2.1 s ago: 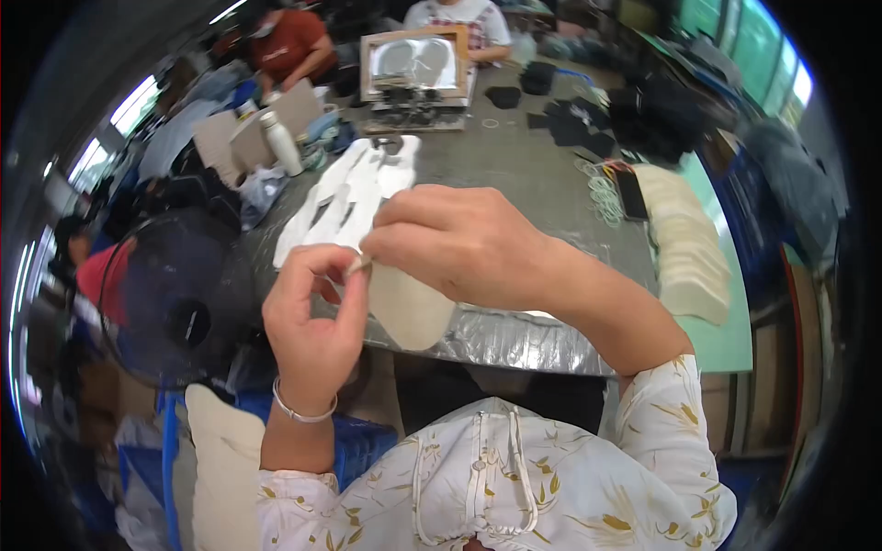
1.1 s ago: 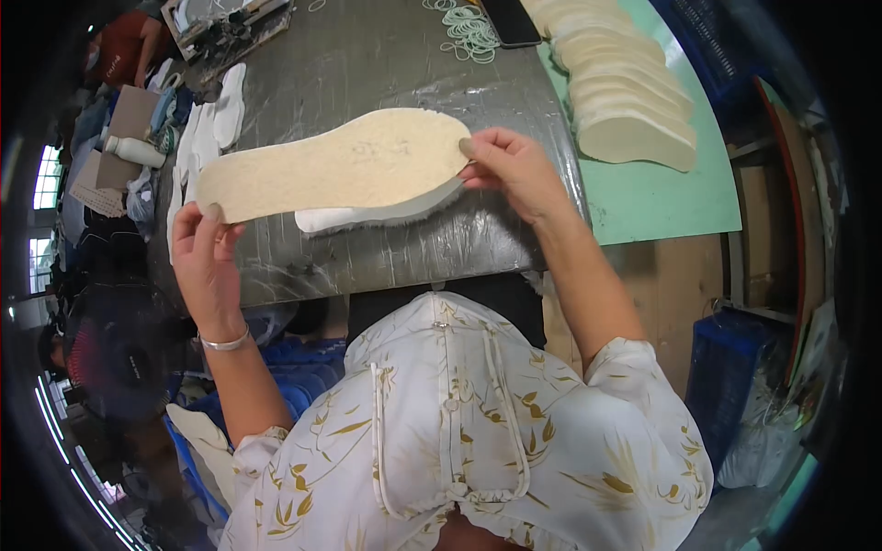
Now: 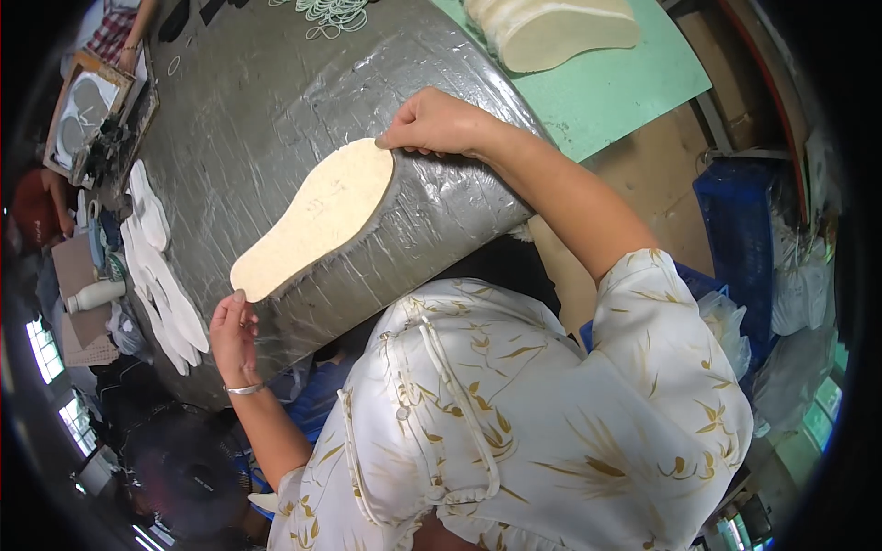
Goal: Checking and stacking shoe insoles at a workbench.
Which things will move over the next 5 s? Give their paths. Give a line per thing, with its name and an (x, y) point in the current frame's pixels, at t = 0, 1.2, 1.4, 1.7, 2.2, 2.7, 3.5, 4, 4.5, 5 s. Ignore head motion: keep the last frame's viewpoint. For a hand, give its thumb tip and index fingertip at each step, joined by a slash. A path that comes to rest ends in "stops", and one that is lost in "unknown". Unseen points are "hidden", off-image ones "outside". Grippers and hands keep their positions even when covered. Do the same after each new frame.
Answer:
beige flat insole: (317, 218) (322, 217) (320, 217) (320, 216) (323, 213) (287, 241) (277, 257) (272, 261) (254, 273) (226, 277)
white fleece insole: hidden hidden hidden hidden hidden hidden (254, 284) (246, 289) (224, 298) (191, 308)
left hand: (236, 293)/(241, 299) (245, 290)/(251, 295) (245, 288)/(252, 292) (247, 282)/(255, 284) (258, 273)/(267, 276) (259, 271)/(270, 273) (269, 273)/(281, 272) (262, 276)/(270, 272) (240, 290)/(246, 285) (217, 311)/(199, 271)
right hand: (381, 147)/(403, 152) (382, 142)/(404, 147) (383, 142)/(405, 147) (383, 138)/(410, 145) (394, 132)/(419, 135) (293, 267)/(246, 227) (293, 273)/(247, 250) (289, 280)/(243, 261) (281, 286)/(226, 268) (254, 287)/(192, 248)

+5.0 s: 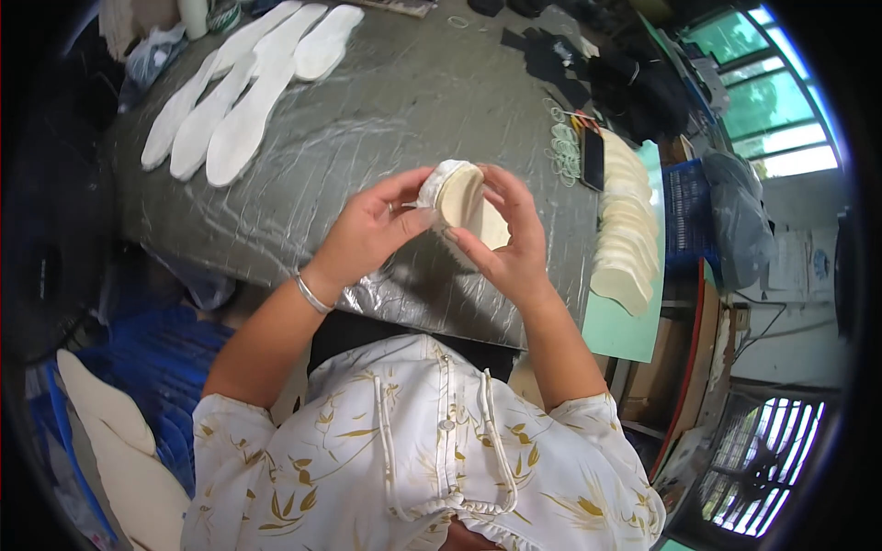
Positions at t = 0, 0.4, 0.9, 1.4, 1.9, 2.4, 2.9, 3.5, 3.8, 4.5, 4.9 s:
beige flat insole: (469, 211) (494, 197) (495, 212) (500, 203) (521, 214) (498, 194) (480, 197) (452, 172) (443, 160) (403, 164) (410, 205)
white fleece insole: (438, 186) (481, 180) (529, 130) (531, 153) (551, 148) (533, 116) (495, 111) (463, 140) (456, 145) (411, 154) (422, 209)
left hand: (430, 212)/(437, 170) (472, 154)/(489, 141) (496, 133)/(503, 128) (506, 144)/(504, 146) (521, 194)/(523, 166) (504, 145)/(506, 139) (440, 106)/(459, 93) (392, 78)/(421, 69) (348, 65)/(374, 54) (292, 77)/(325, 76) (438, 105)/(449, 125)
right hand: (449, 235)/(486, 170) (519, 191)/(549, 138) (550, 176)/(569, 153) (552, 191)/(563, 188) (567, 183)/(587, 160) (538, 167)/(544, 123) (510, 162)/(501, 145) (476, 217)/(485, 184) (499, 236)/(523, 204) (473, 238)/(505, 197) (503, 236)/(511, 187)

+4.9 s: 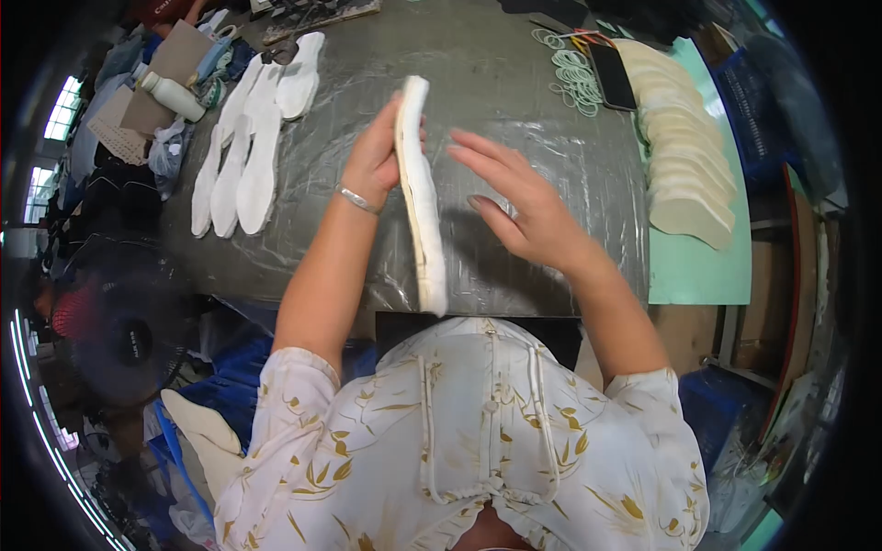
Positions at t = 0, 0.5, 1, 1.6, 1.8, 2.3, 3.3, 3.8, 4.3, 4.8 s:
beige flat insole: (411, 196) (465, 210) (470, 211) (438, 219) (440, 217) (441, 213) (466, 226) (471, 235) (470, 234) (510, 227)
white fleece insole: (425, 196) (466, 233) (472, 230) (440, 234) (438, 233) (437, 233) (441, 251) (443, 260) stops
left hand: (395, 94)/(416, 106) (440, 130)/(440, 118) (418, 243)/(417, 199) (408, 222)/(426, 205) (417, 216)/(431, 214) (419, 217)/(433, 214) (426, 237)/(437, 233) (432, 248)/(440, 244) (435, 252)/(442, 243) (435, 267)/(451, 237)
right hand: (480, 203)/(453, 153) (514, 209)/(492, 187) (511, 234)/(503, 207) (461, 237)/(443, 227) (456, 243)/(439, 225) (454, 240)/(442, 227) (465, 257)/(440, 238) (462, 258)/(456, 249) stops

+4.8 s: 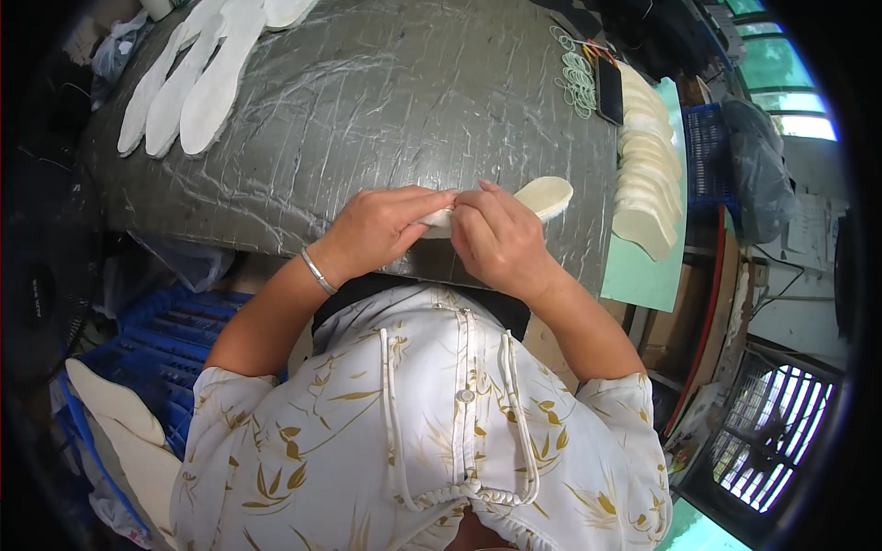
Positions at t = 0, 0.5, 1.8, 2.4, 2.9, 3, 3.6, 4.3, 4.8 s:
beige flat insole: (521, 201) (471, 204) (464, 213) (453, 209) (488, 157) (523, 141) (561, 142) (471, 174) (473, 170)
white fleece insole: (441, 220) (471, 220) (457, 226) (463, 222) (517, 171) (561, 164) (619, 177) (494, 191) (497, 192)
left hand: (420, 227)/(450, 197) (418, 213)/(430, 203) (424, 218)/(435, 207) (415, 214)/(424, 196) (460, 184)/(475, 132) (490, 188)/(498, 117) (495, 140)/(549, 128) (439, 186)/(453, 174) (435, 190)/(428, 172)
right hand: (460, 220)/(464, 212) (487, 205)/(483, 169) (461, 217)/(467, 204) (464, 219)/(466, 206) (523, 181)/(526, 163) (554, 171)/(557, 155) (581, 182)/(589, 134) (532, 207)/(525, 185) (521, 192)/(521, 178)

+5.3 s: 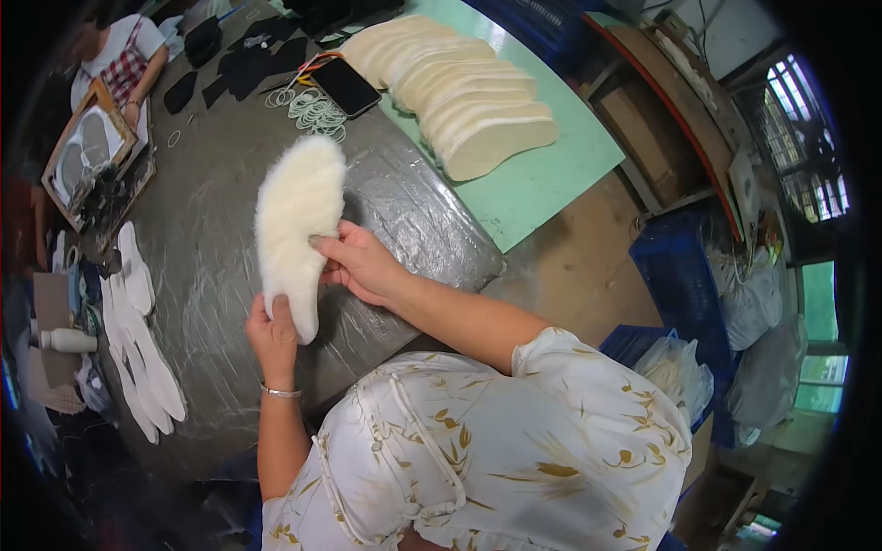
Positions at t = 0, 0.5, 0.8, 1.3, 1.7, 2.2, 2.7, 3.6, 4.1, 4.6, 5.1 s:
white fleece insole: (296, 234) (553, 115) (514, 153) (507, 133) (506, 129) (506, 143) stops
white fleece insole: (156, 369) (156, 369) (156, 369) (156, 369) (156, 369) (160, 362) (165, 358) (149, 350) (136, 301) (241, 324) (271, 309)
left hand: (281, 292)/(280, 287) (320, 275)/(310, 251) (334, 294)/(320, 270) (352, 316)/(344, 299) (278, 353)/(262, 344) (187, 409)/(191, 412) (196, 396)/(202, 396) (166, 388)/(166, 388) (145, 346)/(141, 335) (150, 333)/(135, 323) (242, 350)/(211, 308)
right hand: (315, 242)/(303, 233) (533, 155)/(535, 139) (506, 187)/(510, 161) (494, 153)/(504, 136) (512, 140)/(517, 139) (376, 168)/(376, 164) (242, 370)/(234, 360) (179, 347)/(179, 340) (156, 284)/(159, 284) (333, 286)/(299, 288) (350, 268)/(355, 271)

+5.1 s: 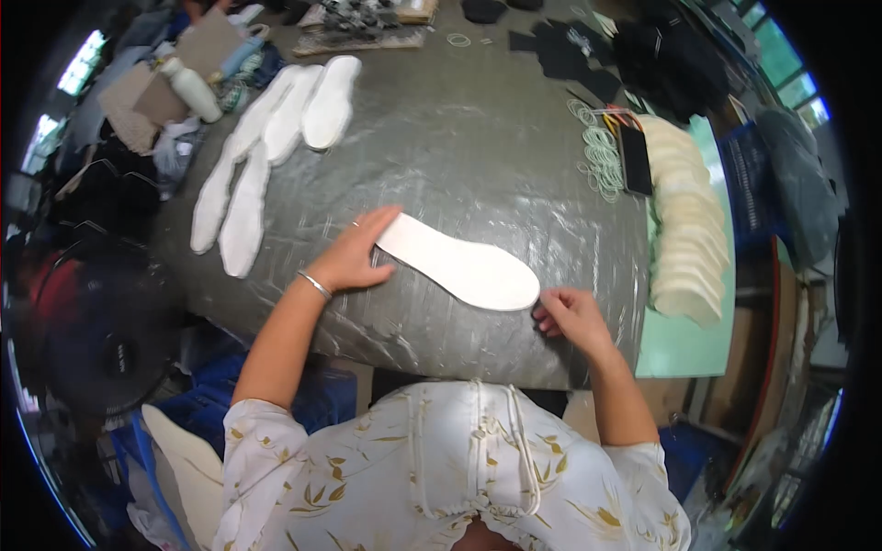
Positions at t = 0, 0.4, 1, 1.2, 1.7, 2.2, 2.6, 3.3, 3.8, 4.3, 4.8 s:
white fleece insole: (458, 266) (471, 285) (482, 288) (488, 293) (482, 280) stops
beige flat insole: hidden hidden hidden (198, 481) (198, 481) (198, 481) (199, 485) (198, 497) (194, 497) (98, 452) (123, 362)
left hand: (389, 267)/(397, 209) (403, 307)/(399, 248) (431, 318)/(402, 259) (438, 321)/(406, 266) (354, 389)/(319, 371) (260, 511)/(232, 523) (245, 487)/(229, 492) (250, 503)/(232, 513) (252, 510)/(246, 517) (256, 511)/(245, 515) (221, 527)/(202, 528)
right hand: (544, 297)/(539, 299) (561, 288)/(553, 296) (568, 284)/(561, 293) (570, 286)/(563, 294) (615, 236)/(618, 242) (491, 201)/(490, 184) (450, 253)/(446, 234) (244, 501)/(234, 499) (211, 488)/(210, 478) (70, 448)/(73, 439) (69, 374)/(49, 340)

